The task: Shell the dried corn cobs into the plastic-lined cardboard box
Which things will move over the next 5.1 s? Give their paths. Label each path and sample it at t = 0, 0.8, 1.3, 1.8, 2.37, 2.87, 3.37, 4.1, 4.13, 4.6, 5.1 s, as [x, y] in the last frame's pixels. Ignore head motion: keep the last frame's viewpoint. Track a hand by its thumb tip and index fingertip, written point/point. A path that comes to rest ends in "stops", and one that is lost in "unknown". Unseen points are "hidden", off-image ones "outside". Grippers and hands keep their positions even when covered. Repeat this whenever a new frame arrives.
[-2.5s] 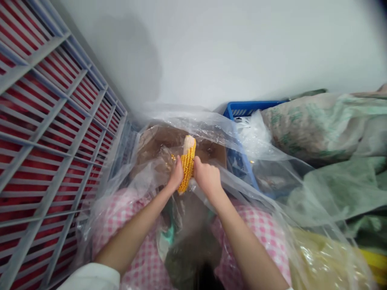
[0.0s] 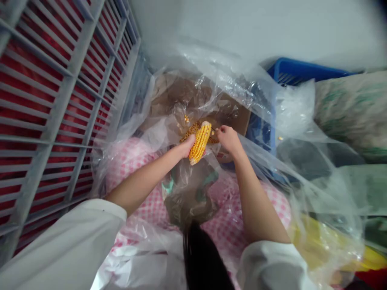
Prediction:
small green-handled screwdriver: [215, 130] [224, 127] [221, 131] [216, 126] hidden hidden [206, 133] stops
left hand: [200, 134]/[208, 143] [199, 122]/[209, 137] [192, 126]/[203, 129] [196, 122]/[207, 131] [197, 136]/[206, 140] [195, 137]/[203, 136] stops
right hand: [217, 130]/[215, 134] [225, 125]/[223, 134] [220, 131]/[219, 138] [218, 124]/[215, 137] [209, 136]/[206, 139] [204, 134]/[200, 137] [204, 135]/[204, 133] [203, 136]/[201, 131] stops

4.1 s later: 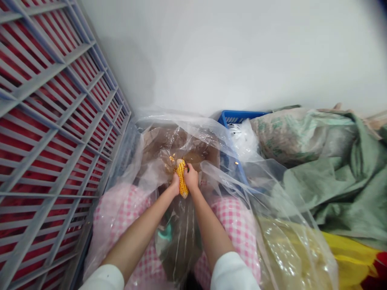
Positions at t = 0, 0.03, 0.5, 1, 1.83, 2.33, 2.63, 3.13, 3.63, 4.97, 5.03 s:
dried yellow corn cob: [182, 178] [182, 178] [182, 179] [182, 178] [182, 179] [182, 179] [182, 178] [183, 177] [183, 177] [180, 164] [180, 164]
small green-handled screwdriver: [187, 168] [187, 168] [187, 168] [187, 168] [187, 170] [186, 171] [188, 171] [189, 170] [189, 170] [195, 151] [195, 151]
left hand: [181, 170]/[187, 168] [181, 170]/[187, 168] [181, 171]/[187, 168] [180, 170]/[187, 168] [181, 172]/[187, 171] [181, 172]/[187, 170] [180, 172]/[187, 170] [181, 171]/[188, 169] [181, 171]/[188, 169] [176, 153]/[188, 163] [176, 153]/[189, 163]
right hand: [187, 170]/[185, 166] [187, 170]/[185, 166] [186, 170]/[185, 166] [187, 170]/[184, 166] [186, 171]/[184, 170] [186, 172]/[184, 171] [187, 172]/[186, 169] [188, 171]/[187, 168] [189, 172]/[188, 169] [190, 154]/[189, 147] [190, 154]/[189, 148]

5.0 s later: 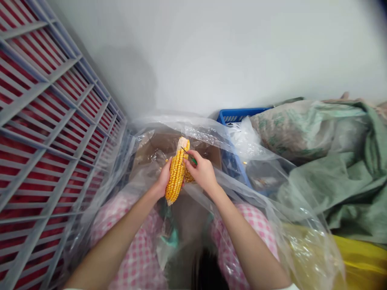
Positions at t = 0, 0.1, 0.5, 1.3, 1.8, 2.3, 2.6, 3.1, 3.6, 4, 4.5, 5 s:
small green-handled screwdriver: [191, 157] [191, 157] [203, 152] [188, 155] [199, 158] hidden hidden hidden hidden [192, 153] [194, 159] [192, 158]
left hand: [172, 160]/[185, 170] [172, 160]/[186, 170] [174, 159]/[186, 172] [171, 157]/[182, 163] [172, 157]/[186, 168] [179, 160]/[193, 169] [178, 162]/[194, 169] [177, 164]/[192, 171] [174, 160]/[190, 168] [170, 157]/[185, 165] [176, 164]/[188, 176] [176, 163]/[187, 173]
right hand: [186, 161]/[185, 154] [186, 161]/[185, 154] [197, 151]/[196, 150] [189, 157]/[188, 161] [202, 148]/[199, 154] [194, 150]/[194, 148] [192, 150]/[192, 150] [192, 152]/[190, 151] [198, 151]/[193, 155] [192, 154]/[190, 158] [196, 159]/[197, 166] [196, 154]/[197, 163]

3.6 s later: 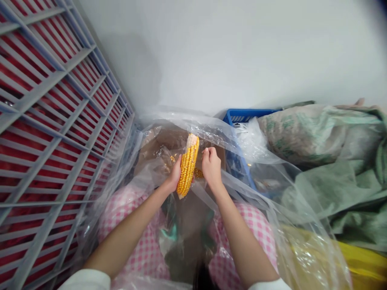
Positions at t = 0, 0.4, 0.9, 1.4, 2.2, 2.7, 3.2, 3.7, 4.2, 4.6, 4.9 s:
dried yellow corn cob: [188, 166] [185, 163] [188, 171] [188, 170] [187, 174] [187, 167] [188, 168] [181, 172] [180, 176] [177, 179] [181, 184]
small green-handled screwdriver: hidden [200, 151] [202, 157] [200, 155] [196, 153] [205, 151] [201, 152] [200, 155] [199, 159] [198, 167] [206, 170]
left hand: [181, 156]/[196, 165] [177, 153]/[192, 162] [182, 160]/[194, 173] [182, 159]/[194, 170] [185, 162]/[194, 174] [182, 156]/[194, 170] [184, 158]/[195, 171] [183, 159]/[188, 176] [184, 162]/[186, 181] [183, 166]/[181, 187] [188, 171]/[184, 192]
right hand: [206, 149]/[201, 153] [201, 151]/[198, 155] [203, 156]/[204, 164] [204, 151]/[204, 161] [199, 156]/[198, 162] [206, 152]/[204, 155] [201, 155]/[200, 151] [201, 158]/[198, 156] [203, 163]/[199, 161] [205, 173]/[197, 168] [210, 171]/[203, 169]

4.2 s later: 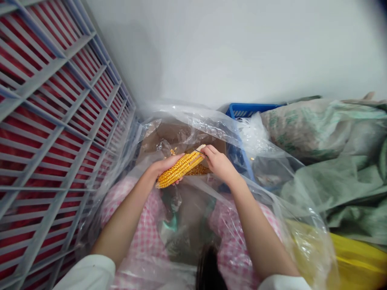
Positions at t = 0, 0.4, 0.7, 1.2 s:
dried yellow corn cob: [180, 168] [177, 171] [182, 176] [182, 156]
small green-handled screwdriver: [200, 152] [198, 160] [207, 162] [220, 139]
left hand: [185, 155]/[187, 173] [184, 158]/[182, 179] [188, 163]/[184, 183] [179, 145]/[187, 162]
right hand: [203, 156]/[199, 154] [206, 166]/[198, 161] [210, 163]/[203, 161] [221, 141]/[218, 141]

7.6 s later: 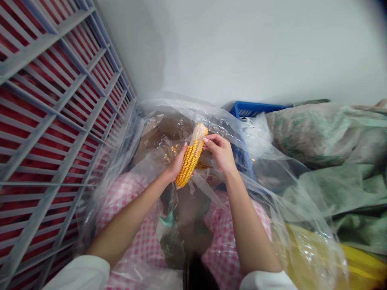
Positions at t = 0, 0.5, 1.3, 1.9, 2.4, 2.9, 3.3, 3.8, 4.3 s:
right hand: [205, 139]/[204, 140] [205, 139]/[205, 139] [206, 139]/[205, 139] [199, 157]/[201, 137] stops

